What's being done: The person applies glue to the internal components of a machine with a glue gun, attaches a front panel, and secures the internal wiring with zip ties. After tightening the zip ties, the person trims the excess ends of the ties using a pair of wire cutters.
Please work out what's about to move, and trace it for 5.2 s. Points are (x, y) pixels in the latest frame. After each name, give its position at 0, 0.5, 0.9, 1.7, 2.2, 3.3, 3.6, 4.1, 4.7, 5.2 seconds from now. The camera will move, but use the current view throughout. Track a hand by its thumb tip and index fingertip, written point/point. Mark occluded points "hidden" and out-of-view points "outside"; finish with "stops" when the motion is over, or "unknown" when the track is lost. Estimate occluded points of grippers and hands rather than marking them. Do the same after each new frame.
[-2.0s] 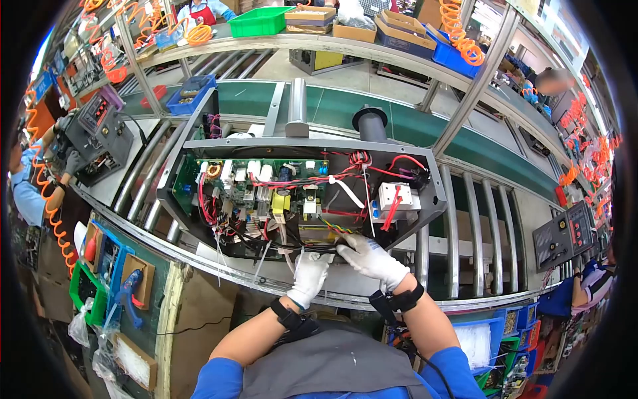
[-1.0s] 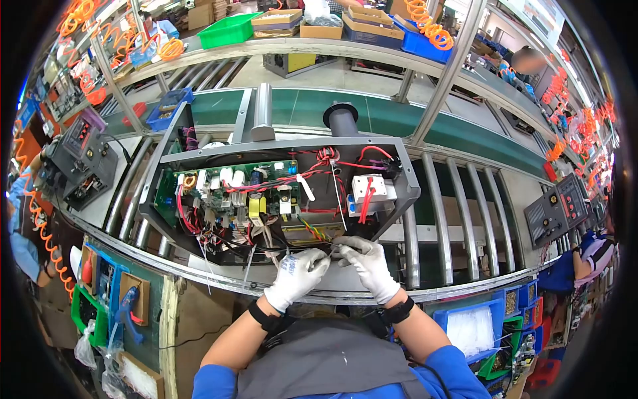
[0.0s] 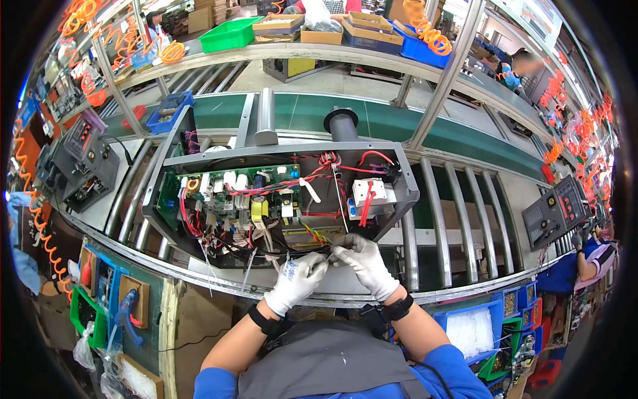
white zip tie: (330, 256) (327, 254) (323, 259) (321, 272) stops
white zip tie: hidden hidden hidden hidden hidden (298, 267) (322, 228) (346, 199) (334, 215) (322, 214)
left hand: (325, 266)/(324, 260) (325, 262)/(320, 251) (322, 261)/(319, 246) (312, 279)/(320, 267) (329, 300)/(326, 302) (298, 277)/(304, 277) (321, 223)/(324, 222) (336, 197)/(334, 201) (338, 215)/(337, 223) (315, 221)/(318, 211)
right hand: (337, 249)/(335, 246) (337, 265)/(333, 260) (339, 274)/(335, 271) (299, 308)/(291, 296) (333, 298)/(331, 286) (324, 245)/(339, 223) (315, 248)/(323, 222) (331, 257)/(337, 225) (336, 248)/(348, 226) (330, 238)/(327, 234)

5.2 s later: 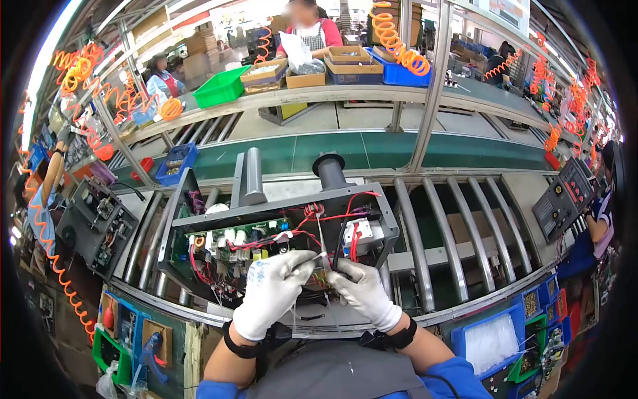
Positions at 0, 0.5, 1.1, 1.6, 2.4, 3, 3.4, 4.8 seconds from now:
white zip tie: (317, 257) (316, 254) (315, 238) (317, 247) (330, 260) (328, 269) (328, 264) hidden
left hand: (310, 265)/(313, 255) (320, 256)/(321, 252) (319, 243)/(326, 229) (323, 244)/(322, 241) (325, 263)/(333, 253) (322, 268)/(323, 263) (323, 262)/(324, 259) (330, 283)/(330, 274)
right hand: (328, 277)/(326, 274) (339, 268)/(338, 242) (341, 265)/(336, 245) (342, 268)/(340, 247) (346, 264)/(343, 244) (331, 281)/(331, 245) (337, 267)/(334, 246) (345, 282)/(339, 272)

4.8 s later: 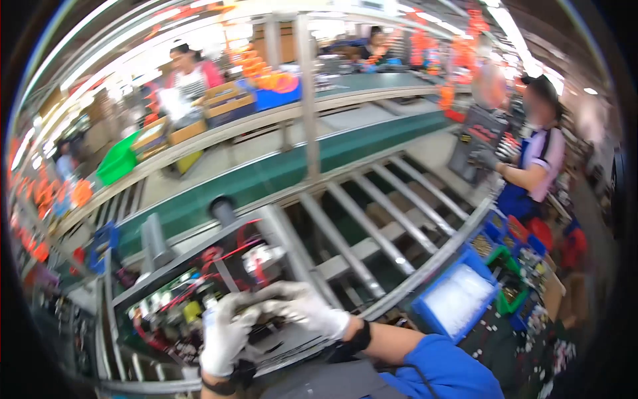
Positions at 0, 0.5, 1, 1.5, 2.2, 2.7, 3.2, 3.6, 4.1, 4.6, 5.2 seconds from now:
left hand: (255, 311)/(251, 303) (247, 297)/(241, 292) (253, 290)/(247, 282) (275, 351)/(258, 316) (257, 333)/(256, 326) (263, 308)/(259, 310) (277, 320)/(276, 313) (275, 321)/(271, 317) (271, 310)/(260, 304) (276, 306)/(268, 306) (256, 314)/(256, 318)
right hand: (265, 306)/(257, 299) (263, 336)/(257, 329) (271, 299)/(263, 306) (276, 354)/(269, 345) (284, 314)/(276, 305) (276, 301)/(272, 294) (288, 314)/(284, 306) (289, 310)/(285, 302) (294, 330)/(286, 325) (297, 311)/(288, 320) (339, 331)/(332, 334)

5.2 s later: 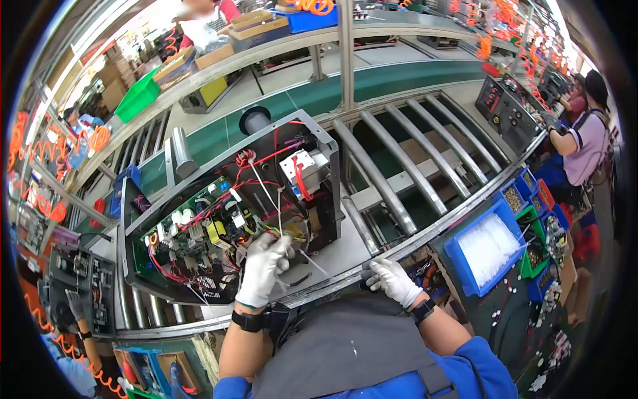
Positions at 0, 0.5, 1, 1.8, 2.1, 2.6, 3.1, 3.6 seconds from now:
open grey machine chassis: (231, 214) (231, 214) (231, 214) (231, 214) (231, 214) (237, 218) (233, 195) (226, 166)
left hand: (288, 237)/(287, 242) (243, 229)/(256, 230) (273, 251)/(270, 240) (279, 325)/(288, 323) (254, 340)/(261, 336) (208, 308)/(199, 295) (239, 298)/(232, 292) (148, 273)/(161, 271)
right hand: (373, 264)/(364, 267) (375, 279)/(367, 280) (350, 268)/(345, 271) (300, 261)/(301, 258) (309, 272)/(306, 265) (378, 203)/(371, 194) (322, 159)/(325, 156) (352, 192)/(349, 197)

